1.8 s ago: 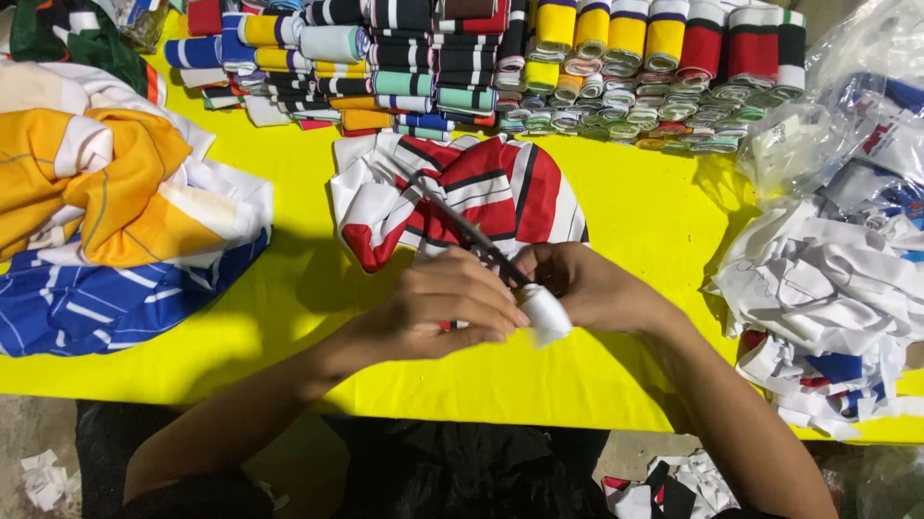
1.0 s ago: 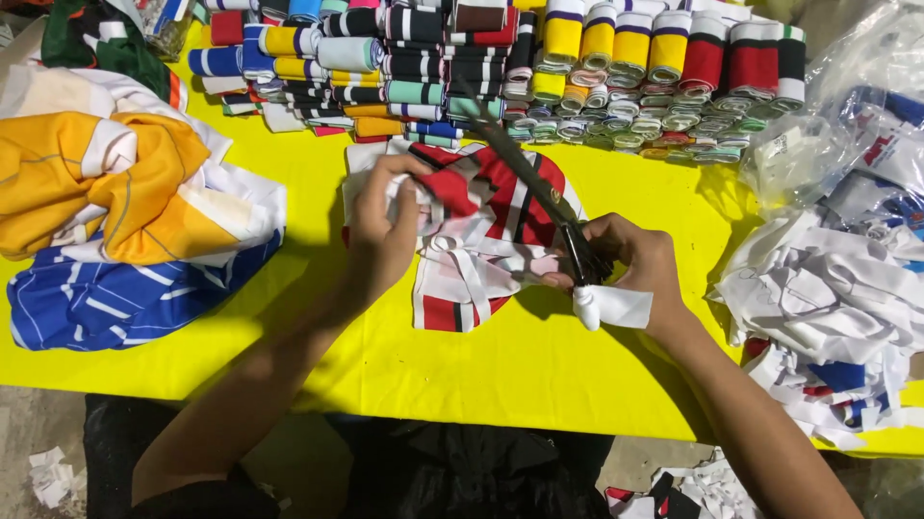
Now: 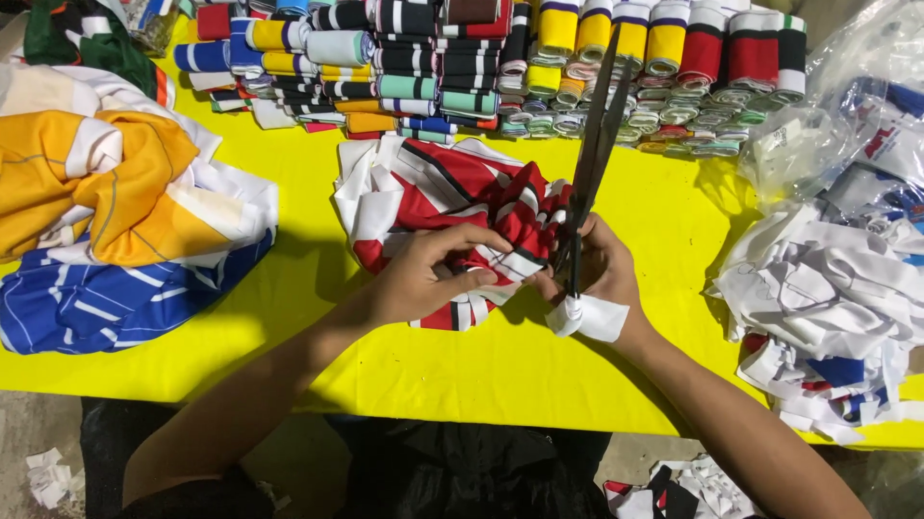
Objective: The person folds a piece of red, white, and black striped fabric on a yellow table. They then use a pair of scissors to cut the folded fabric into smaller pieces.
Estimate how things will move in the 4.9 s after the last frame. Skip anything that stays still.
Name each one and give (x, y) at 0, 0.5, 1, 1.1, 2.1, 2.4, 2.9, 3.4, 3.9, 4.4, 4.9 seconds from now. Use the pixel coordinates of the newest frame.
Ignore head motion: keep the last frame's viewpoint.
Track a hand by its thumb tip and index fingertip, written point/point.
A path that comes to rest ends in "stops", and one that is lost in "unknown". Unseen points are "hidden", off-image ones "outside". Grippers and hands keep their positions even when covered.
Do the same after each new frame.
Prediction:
large black scissors: (580, 202) (531, 219) (532, 210) (526, 217) (538, 205) (534, 213) (531, 223) (518, 221) (563, 195) (559, 196) (599, 168)
left hand: (494, 273)/(506, 244) (489, 281)/(465, 222) (478, 248)/(476, 246) (479, 255)/(488, 231) (479, 275)/(477, 263) (476, 238)/(480, 227) (484, 262)/(505, 272) (493, 267)/(504, 298) (458, 246)/(486, 229) (488, 257)/(510, 248) (518, 311)/(524, 293)
right hand: (536, 283)/(558, 246) (546, 310)/(543, 256) (530, 298)/(542, 253) (531, 300)/(542, 252) (524, 290)/(541, 249) (523, 294)/(539, 254) (530, 295)/(544, 259) (515, 298)/(528, 261) (542, 280)/(557, 245) (533, 276)/(552, 247) (564, 259)/(587, 228)

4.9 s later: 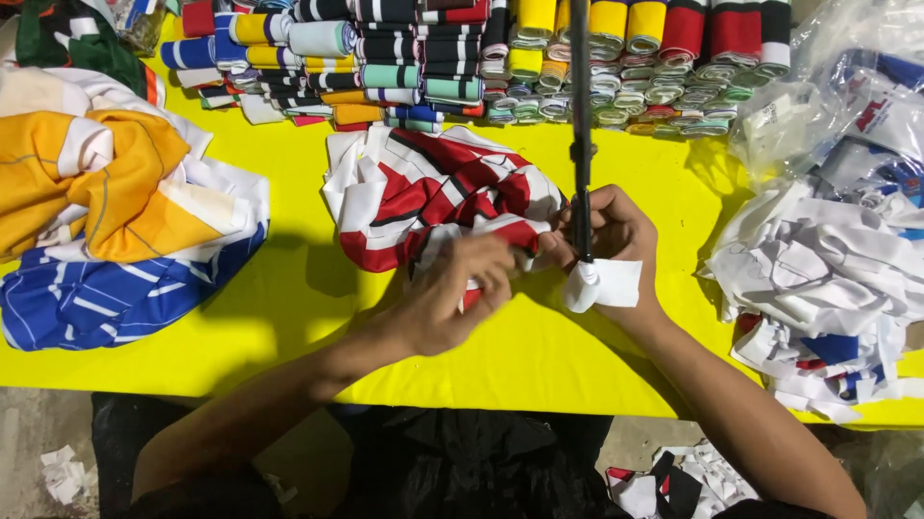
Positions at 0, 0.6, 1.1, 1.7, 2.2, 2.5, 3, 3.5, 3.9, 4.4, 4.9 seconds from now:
large black scissors: (582, 150) (603, 170) (567, 136) (559, 143) (561, 145) (530, 196) (500, 244) (495, 245) (503, 239) (512, 234) (512, 233)
left hand: (505, 295)/(510, 277) (490, 268)/(473, 185) (516, 240)/(520, 217) (522, 253)/(526, 233) (504, 240)/(502, 217) (437, 177)/(424, 145) (399, 144)/(383, 111) (393, 149)/(377, 112) (432, 171)/(408, 126) (449, 173)/(412, 115) (453, 176)/(415, 114)
right hand: (551, 243)/(573, 211) (569, 226)/(591, 198) (553, 223)/(568, 192) (548, 239)/(561, 201) (547, 235)/(565, 213) (555, 291)/(541, 279) (555, 326)/(546, 322) (556, 322)/(542, 321) (535, 318)/(528, 311) (533, 313)/(530, 302) (534, 312)/(542, 300)

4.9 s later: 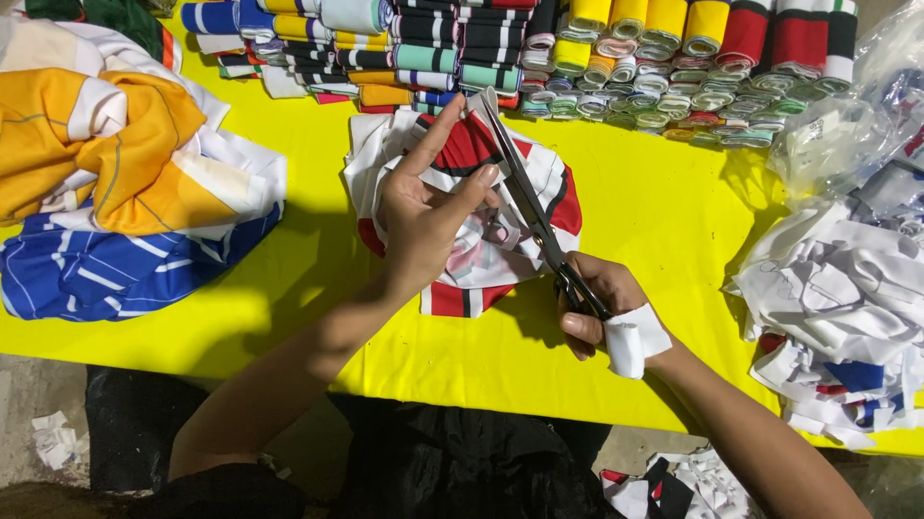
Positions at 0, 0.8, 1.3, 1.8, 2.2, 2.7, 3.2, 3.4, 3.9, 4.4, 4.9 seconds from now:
left hand: (491, 173)/(456, 104) (491, 176)/(459, 103) (491, 179)/(456, 105) (497, 184)/(459, 106) (498, 186)/(462, 111) (498, 185)/(462, 109) (502, 191)/(465, 115) stops

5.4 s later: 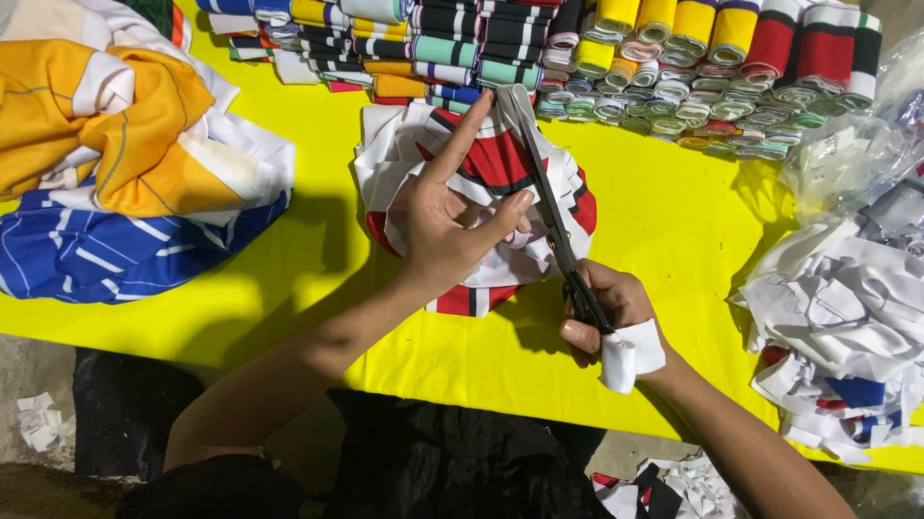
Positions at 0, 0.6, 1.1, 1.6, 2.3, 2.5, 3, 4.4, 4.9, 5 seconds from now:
large black scissors: (559, 241) (556, 243) (553, 247) (552, 245) (553, 243) (552, 242) (551, 243) (547, 260) stops
left hand: (527, 199)/(485, 104) (484, 155)/(469, 99) (495, 165)/(469, 93) (513, 180)/(471, 104) (524, 189)/(480, 118) (522, 190)/(481, 120) (525, 190)/(481, 120) (468, 212)/(495, 113) (457, 219)/(496, 118) (453, 220)/(494, 123)
right hand: (561, 326)/(571, 315) (577, 333)/(576, 321) (575, 339)/(570, 327) (564, 334)/(568, 321) (554, 329)/(561, 317) (550, 328)/(561, 316) (547, 327)/(561, 320) (582, 352)/(575, 335) (576, 349)/(577, 336) (573, 350)/(574, 336)

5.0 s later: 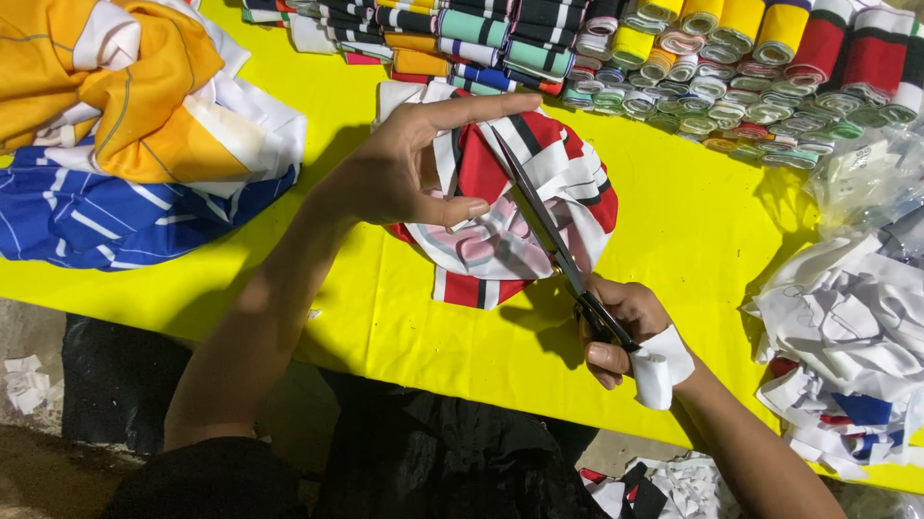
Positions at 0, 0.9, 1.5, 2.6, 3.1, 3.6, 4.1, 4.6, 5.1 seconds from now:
left hand: (475, 208)/(529, 108) (471, 206)/(527, 101) (475, 205)/(527, 98) (477, 204)/(526, 94) (478, 205)/(528, 94) (481, 205)/(529, 93) (486, 207)/(526, 94) (487, 208)/(527, 94) (500, 176)/(508, 47)

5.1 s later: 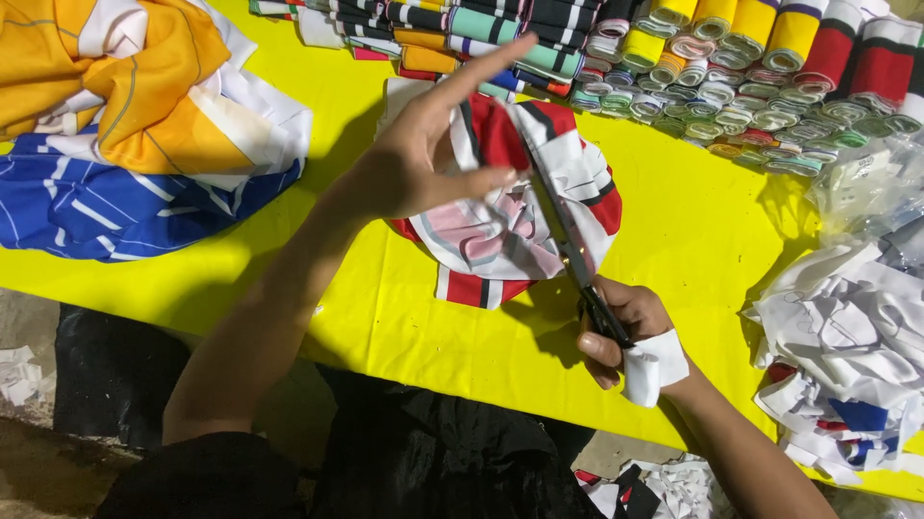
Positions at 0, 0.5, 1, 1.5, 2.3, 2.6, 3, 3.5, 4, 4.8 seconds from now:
large black scissors: (572, 255) (576, 239) (562, 229) (564, 241) stops
left hand: (510, 175)/(521, 45) (511, 129)/(471, 45) (520, 140)/(506, 47) (523, 169)/(525, 67) (522, 174)/(523, 62) (521, 176)/(522, 63) (523, 175)/(522, 60) (529, 176)/(524, 56) stops
right hand: (581, 340)/(593, 339) (583, 331)/(586, 329) (575, 325)/(570, 314) (584, 337)/(574, 329) (576, 333)/(574, 332) (571, 331)/(578, 332) (567, 331)/(575, 330) (581, 338)/(572, 328) (573, 336)/(569, 327) (566, 328)/(568, 322)

